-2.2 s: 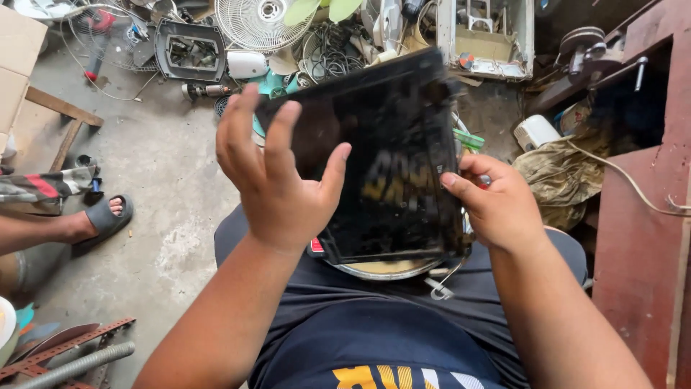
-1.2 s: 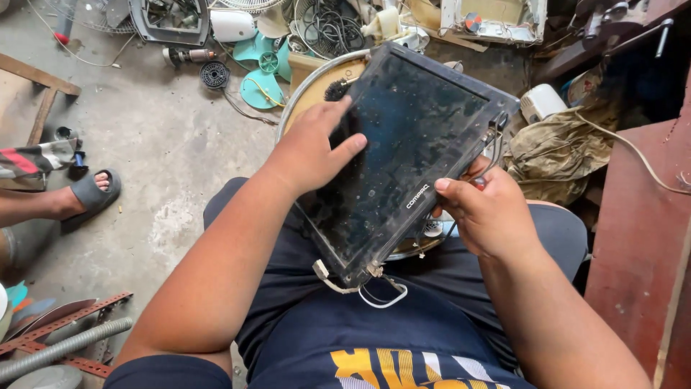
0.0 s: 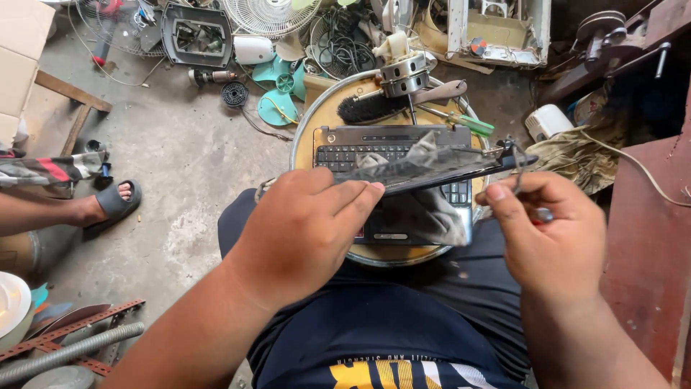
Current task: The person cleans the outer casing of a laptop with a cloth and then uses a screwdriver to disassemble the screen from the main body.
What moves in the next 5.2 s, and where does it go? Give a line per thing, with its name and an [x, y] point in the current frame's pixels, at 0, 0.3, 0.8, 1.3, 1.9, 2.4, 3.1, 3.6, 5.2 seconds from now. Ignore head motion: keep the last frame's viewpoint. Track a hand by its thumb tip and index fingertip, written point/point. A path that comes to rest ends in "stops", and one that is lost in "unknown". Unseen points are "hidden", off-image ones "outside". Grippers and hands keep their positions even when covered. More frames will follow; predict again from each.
black Compaq laptop screen: [399, 173] [398, 177] [373, 184] [365, 183] [371, 184] [370, 182] [366, 185] [367, 194] [362, 198]
red-handled screwdriver: [542, 215] [567, 207] [547, 203] [546, 201] [521, 199] [512, 198] [508, 198] [518, 224] [671, 233]
left hand: [363, 215]/[379, 184] [330, 207]/[361, 179] [429, 208]/[445, 176] [435, 196]/[446, 181] [440, 203]/[444, 204] [441, 204]/[445, 210] [443, 208]/[445, 192] [433, 225]/[431, 228] [443, 203]/[426, 208]
right hand: [495, 193]/[497, 192] [517, 188]/[539, 170] [493, 193]/[499, 171] [487, 193]/[492, 165] [472, 212]/[469, 186] [470, 219]/[457, 190] [473, 216]/[465, 200] [469, 243]/[457, 210] outside

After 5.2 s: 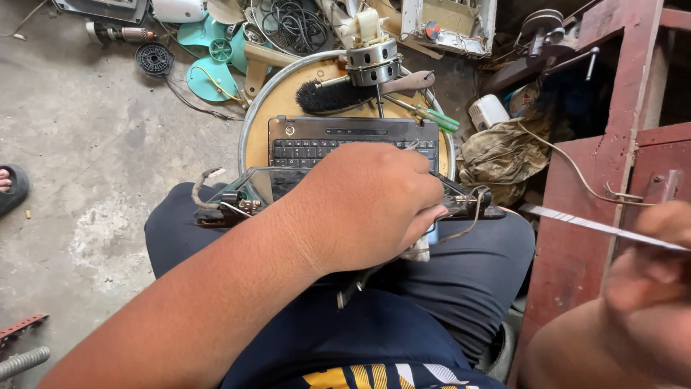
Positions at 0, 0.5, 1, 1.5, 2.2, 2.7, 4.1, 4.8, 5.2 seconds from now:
black Compaq laptop screen: [343, 199] [342, 194] [345, 193] [346, 194] [351, 193] [357, 192] [355, 193] stops
red-handled screwdriver: [632, 234] [568, 222] [574, 229] [543, 211] [596, 248] [571, 236] [568, 208] [561, 203] [529, 233]
left hand: [434, 207]/[414, 210] [438, 210]/[420, 209] [442, 209]/[421, 208] [443, 212]/[423, 211] [439, 212]/[430, 211] [437, 211]/[433, 208] [461, 226]/[431, 224] [458, 221]/[447, 220] [434, 225]/[428, 215]
right hand: [661, 237]/[663, 229] [688, 232]/[638, 224] [685, 252]/[638, 238] [621, 195]/[586, 195] outside/[672, 255] [668, 268]/[624, 244] [472, 221]/[474, 212] [470, 222]/[471, 212] [467, 237]/[494, 209]

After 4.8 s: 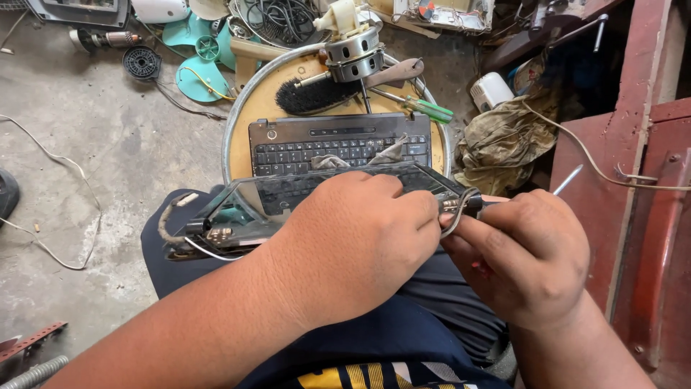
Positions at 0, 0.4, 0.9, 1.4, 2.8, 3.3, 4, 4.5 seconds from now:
black Compaq laptop screen: [324, 203] [327, 203] [334, 201] [328, 204] [341, 217] [347, 217] [349, 228] [372, 233]
red-handled screwdriver: [545, 203] [518, 234] [517, 233] [559, 200] [539, 217] [500, 213] [469, 212] [458, 221]
left hand: [431, 231]/[422, 229] [408, 236]/[402, 225] [396, 233]/[380, 220] [391, 232]/[372, 230] [307, 253]/[304, 258] [318, 256]/[320, 244] [324, 281]/[323, 239] [347, 307]/[334, 258]
right hand: [453, 226]/[452, 217] [454, 240]/[479, 210] [457, 234]/[484, 210] [433, 233]/[431, 207] [433, 252]/[431, 238] [380, 254]/[376, 230] [385, 265]/[376, 248] [378, 279]/[377, 270]

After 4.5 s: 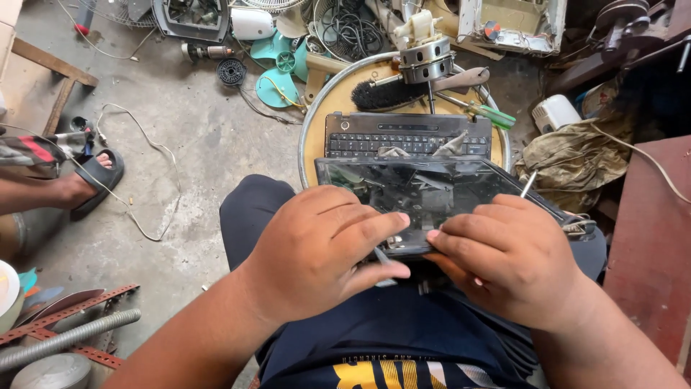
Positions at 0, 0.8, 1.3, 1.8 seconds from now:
black Compaq laptop screen: [434, 203] [454, 202] [444, 201] [430, 205]
red-handled screwdriver: [521, 199] [533, 203] [483, 226] [551, 185]
left hand: [406, 268]/[401, 216] [420, 274]/[405, 257] [386, 280]/[376, 268] [345, 265]/[333, 267]
right hand: [434, 252]/[435, 241] [444, 269]/[453, 259] [411, 274]/[412, 269] [517, 177]/[538, 173]

